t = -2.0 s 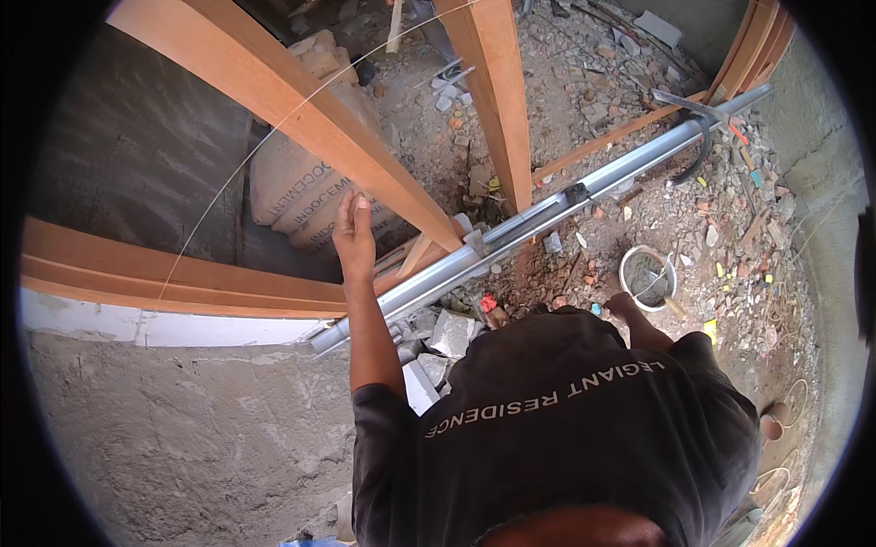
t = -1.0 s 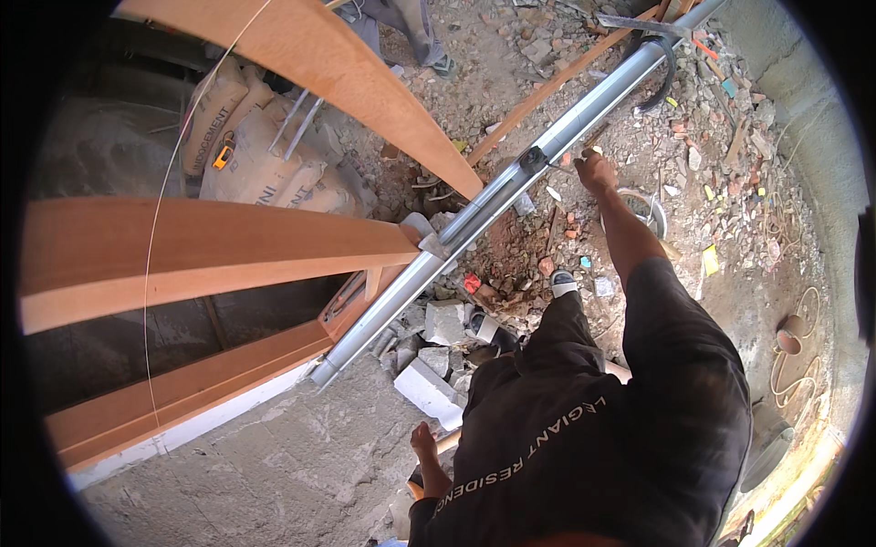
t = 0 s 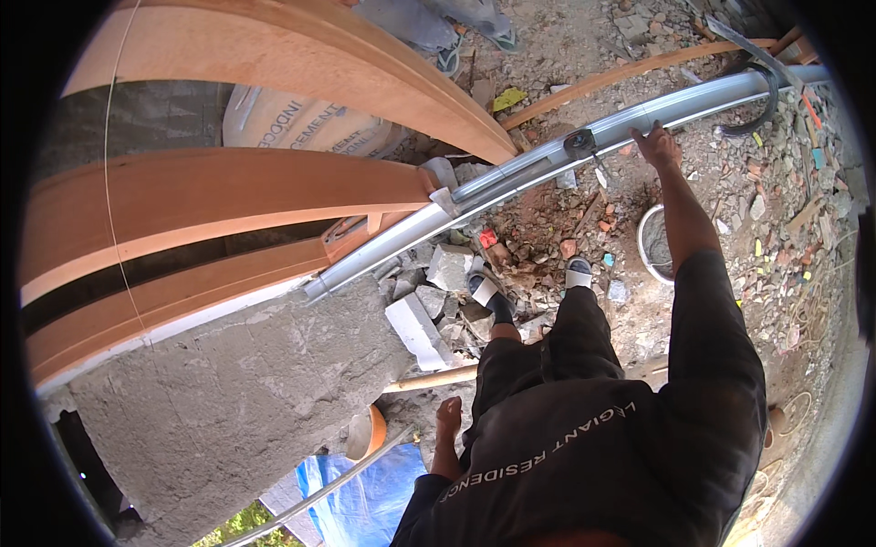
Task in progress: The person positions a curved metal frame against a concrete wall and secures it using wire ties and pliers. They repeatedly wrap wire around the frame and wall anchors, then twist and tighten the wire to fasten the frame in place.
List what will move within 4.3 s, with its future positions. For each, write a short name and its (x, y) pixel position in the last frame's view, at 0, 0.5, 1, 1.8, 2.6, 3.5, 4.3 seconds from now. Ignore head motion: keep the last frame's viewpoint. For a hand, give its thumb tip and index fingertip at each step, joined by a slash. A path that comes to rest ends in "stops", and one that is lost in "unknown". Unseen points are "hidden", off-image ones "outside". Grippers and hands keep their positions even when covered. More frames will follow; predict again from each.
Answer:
left hand: (458, 398)/(457, 398) (455, 384)/(453, 382) (437, 347)/(444, 346) (461, 367)/(466, 364) (519, 394)/(527, 388) (546, 408)/(554, 403) (467, 351)/(470, 345)
right hand: (631, 130)/(656, 124) (660, 152)/(678, 142) (583, 244)/(597, 242) (573, 240)/(584, 234) (561, 208)/(569, 204) (560, 239)/(567, 234) (642, 270)/(651, 269)

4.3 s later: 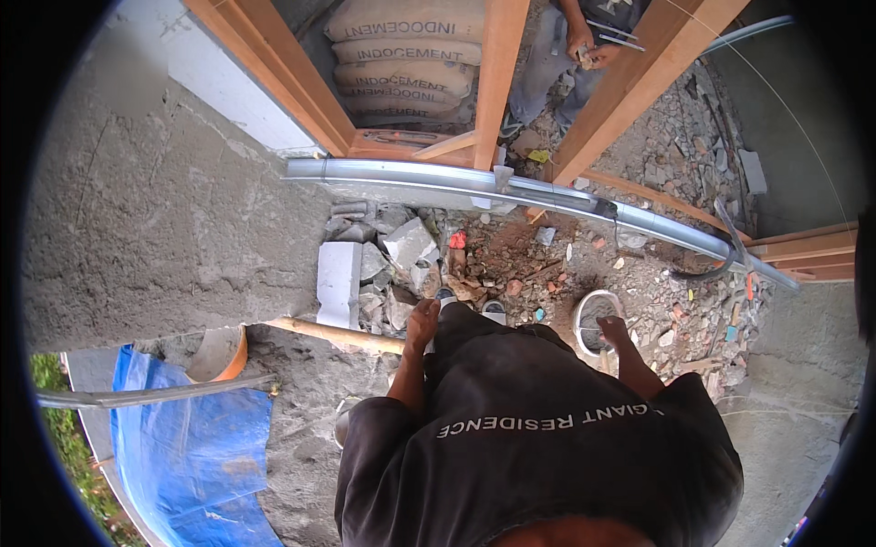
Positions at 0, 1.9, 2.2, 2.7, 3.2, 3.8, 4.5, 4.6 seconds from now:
short piece of thin tie wire: hidden hidden hidden hidden hidden (727, 286) (686, 344) (658, 346)
left hand: (436, 302)/(433, 301) (497, 305)/(483, 300) (527, 290)/(521, 289) (441, 319)/(434, 320) (423, 391)/(416, 393) (588, 238)/(582, 224) (661, 218)/(658, 228) (637, 227)/(635, 235)
right hand: (596, 318)/(598, 324) (608, 394)/(600, 397) (596, 424)/(590, 431) (632, 284)/(637, 286) (608, 228)/(613, 235) (729, 291)/(725, 285) (690, 352)/(680, 348) (659, 358)/(651, 353)

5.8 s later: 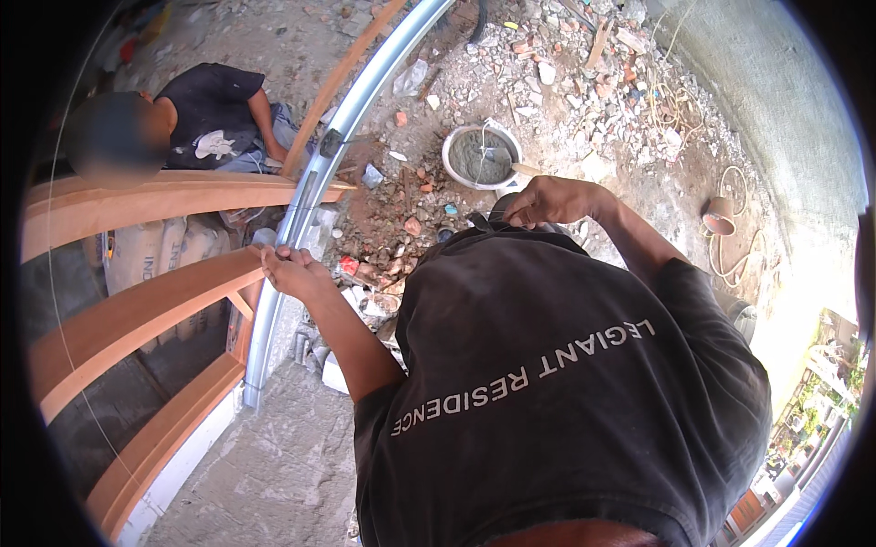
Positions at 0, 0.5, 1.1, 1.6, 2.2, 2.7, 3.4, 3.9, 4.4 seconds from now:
short piece of thin tie wire: (498, 219) hidden hidden hidden hidden (457, 220) (471, 145) (504, 81) hidden
left hand: (265, 247)/(269, 248) (273, 244)/(261, 246) (231, 194)/(237, 182) (185, 162)/(193, 159) (222, 142)/(227, 144) (256, 185)/(252, 178) (250, 127)/(261, 120) (274, 61)/(278, 66) (489, 175)/(488, 180)
right hand: (517, 221)/(512, 224) (509, 226)/(506, 230) (492, 180)/(481, 180) (460, 204)/(447, 194) (454, 188)/(446, 181) (464, 225)/(461, 221) (482, 145)/(477, 146) (514, 88)/(507, 86) (560, 165)/(559, 156)

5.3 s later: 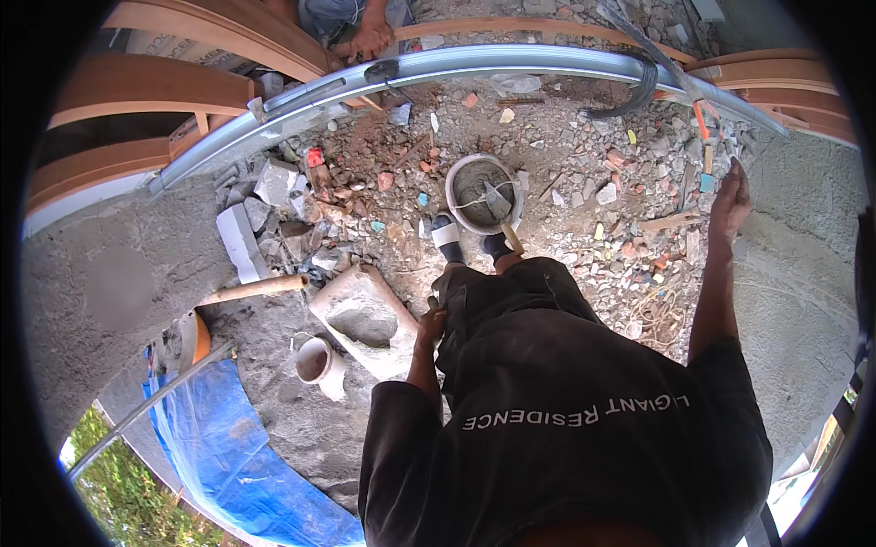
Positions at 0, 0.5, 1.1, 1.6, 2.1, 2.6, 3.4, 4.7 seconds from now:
short piece of thin tie wire: hidden hidden hidden hidden hidden hidden (359, 249) (387, 263)
left hand: (442, 309)/(440, 310) (432, 343)/(434, 338) (448, 318)/(443, 310) (431, 327)/(430, 317) (429, 323)/(426, 313) (428, 323)/(425, 311) (312, 255)/(348, 233) (210, 216)/(179, 210)
right hand: (733, 169)/(731, 160) (676, 210)/(675, 200) (643, 220)/(643, 212) (633, 215)/(634, 204) (626, 222)/(627, 216) (610, 213)/(607, 207) (373, 252)/(376, 244) (398, 267)/(396, 259)

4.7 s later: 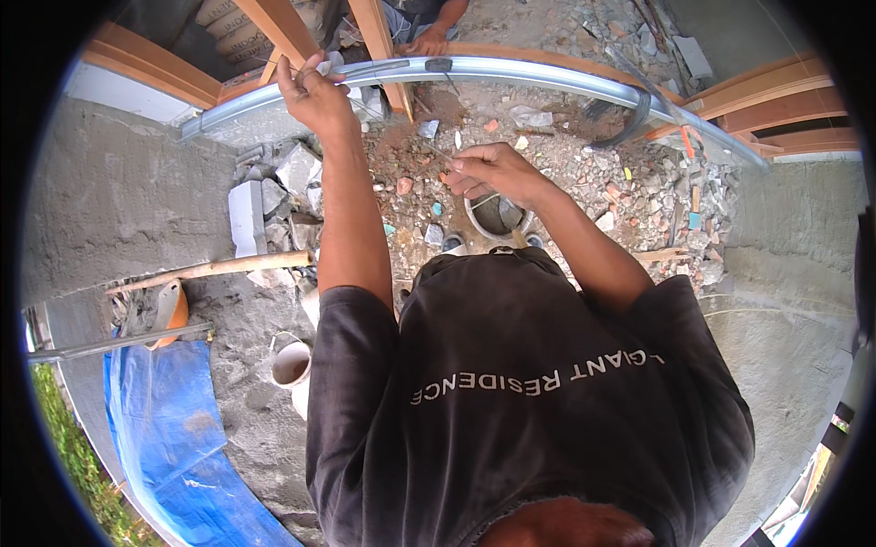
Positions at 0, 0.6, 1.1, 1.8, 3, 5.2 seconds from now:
short piece of thin tie wire: (445, 165) (401, 133) (431, 103) (452, 102) (480, 83) (505, 118)
left hand: (314, 68)/(283, 60) (326, 41)/(323, 34) (418, 116)/(425, 87) (439, 90)/(454, 97) (455, 83)/(464, 99) (491, 103)/(496, 114)
right hand: (458, 163)/(451, 168) (424, 141)/(419, 137) (441, 112)/(439, 109) (476, 117)/(461, 111) (505, 96)/(503, 85) (516, 126)/(522, 131)

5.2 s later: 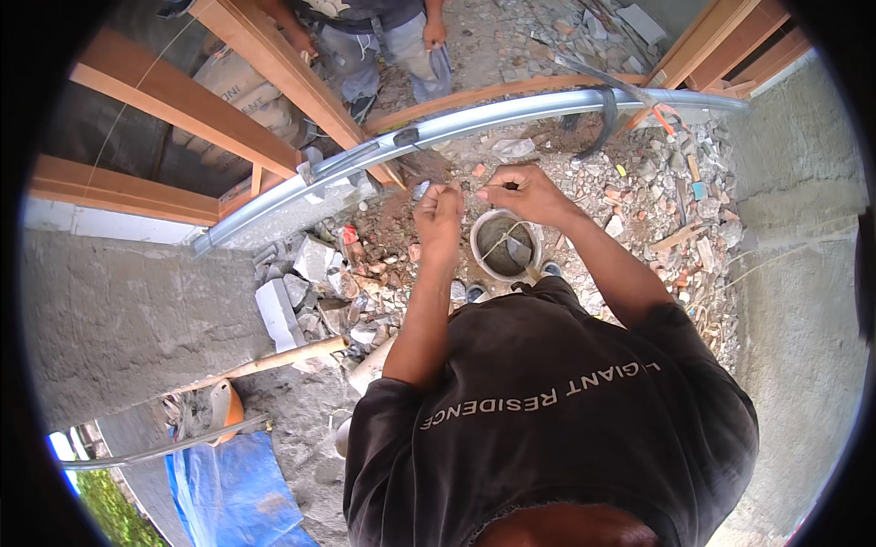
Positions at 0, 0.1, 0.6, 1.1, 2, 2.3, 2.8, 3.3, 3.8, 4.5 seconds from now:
short piece of thin tie wire: (469, 193) (469, 193) (491, 229) (469, 211) (447, 218) (457, 222) (469, 236) (529, 211) (561, 194) (399, 306)
left hand: (453, 182)/(460, 192) (456, 188)/(461, 197) (487, 237)/(492, 244) (476, 221)/(461, 211) (443, 213)/(444, 225) (454, 219)/(459, 230) (462, 235)/(459, 240) (524, 216)/(523, 217) (556, 191)/(544, 183) (341, 298)/(340, 288)
right hand: (481, 198)/(489, 198) (485, 198)/(492, 198) (505, 237)/(492, 217) (479, 219)/(482, 207) (456, 228)/(449, 214) (468, 234)/(466, 220) (475, 245)/(477, 244) (534, 218)/(536, 227) (574, 203)/(563, 202) (410, 297)/(407, 294)

